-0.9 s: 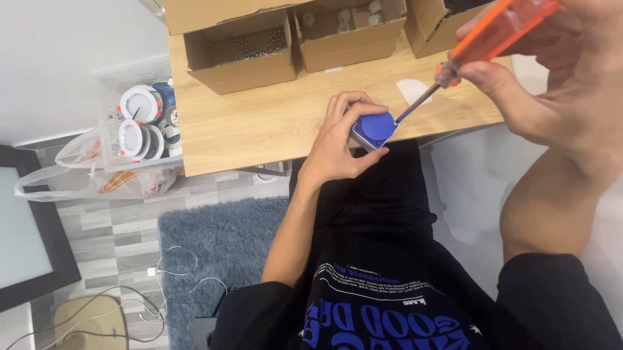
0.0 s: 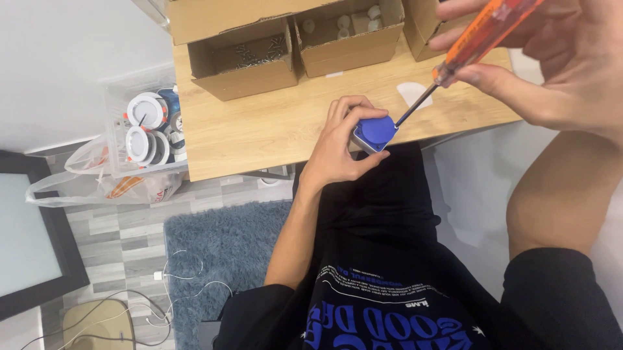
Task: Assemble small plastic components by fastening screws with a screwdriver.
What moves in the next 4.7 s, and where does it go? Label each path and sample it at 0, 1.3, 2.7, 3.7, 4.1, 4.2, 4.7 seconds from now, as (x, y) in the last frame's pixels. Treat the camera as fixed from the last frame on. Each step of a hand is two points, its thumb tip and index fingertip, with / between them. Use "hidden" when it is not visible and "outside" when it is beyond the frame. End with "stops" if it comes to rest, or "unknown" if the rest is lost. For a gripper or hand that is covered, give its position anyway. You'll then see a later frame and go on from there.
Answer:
orange-handled screwdriver: (465, 52) (459, 47) (451, 45) (448, 51) stops
right hand: (461, 70)/(488, 4) (422, 48)/(485, 11) (439, 61)/(451, 24) (441, 62)/(443, 24) (425, 73)/(458, 27) (413, 61)/(461, 23) (416, 65)/(439, 33)

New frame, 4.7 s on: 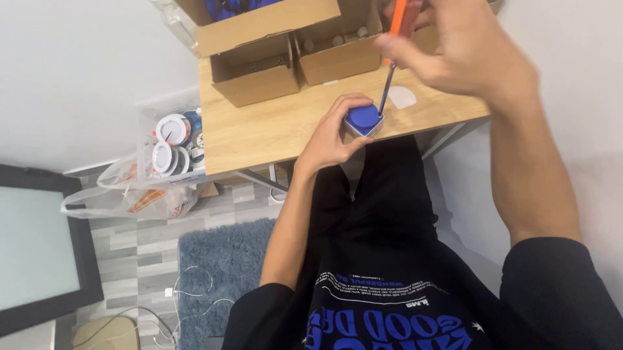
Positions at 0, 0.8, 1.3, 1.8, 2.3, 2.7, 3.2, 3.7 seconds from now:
orange-handled screwdriver: (398, 37) (361, 16) outside (385, 40) (365, 35) (281, 35) (282, 34) outside
blue-lidded socket with white base: (363, 120) (343, 101) (334, 97) (338, 105) (335, 103) (338, 105) (338, 102) (303, 49)
left hand: (374, 139)/(370, 105) (348, 131)/(344, 93) (343, 120)/(335, 82) (344, 119)/(345, 88) (345, 113)/(342, 92) (347, 115)/(346, 86) (347, 112)/(343, 90) (346, 78)/(347, 64)
right hand: (378, 48)/(392, 24) (328, 21)/outside (338, 17)/outside (373, 63)/(378, 48) (378, 30)/(367, 22) (281, 41)/(288, 35) (283, 41)/(287, 37) outside

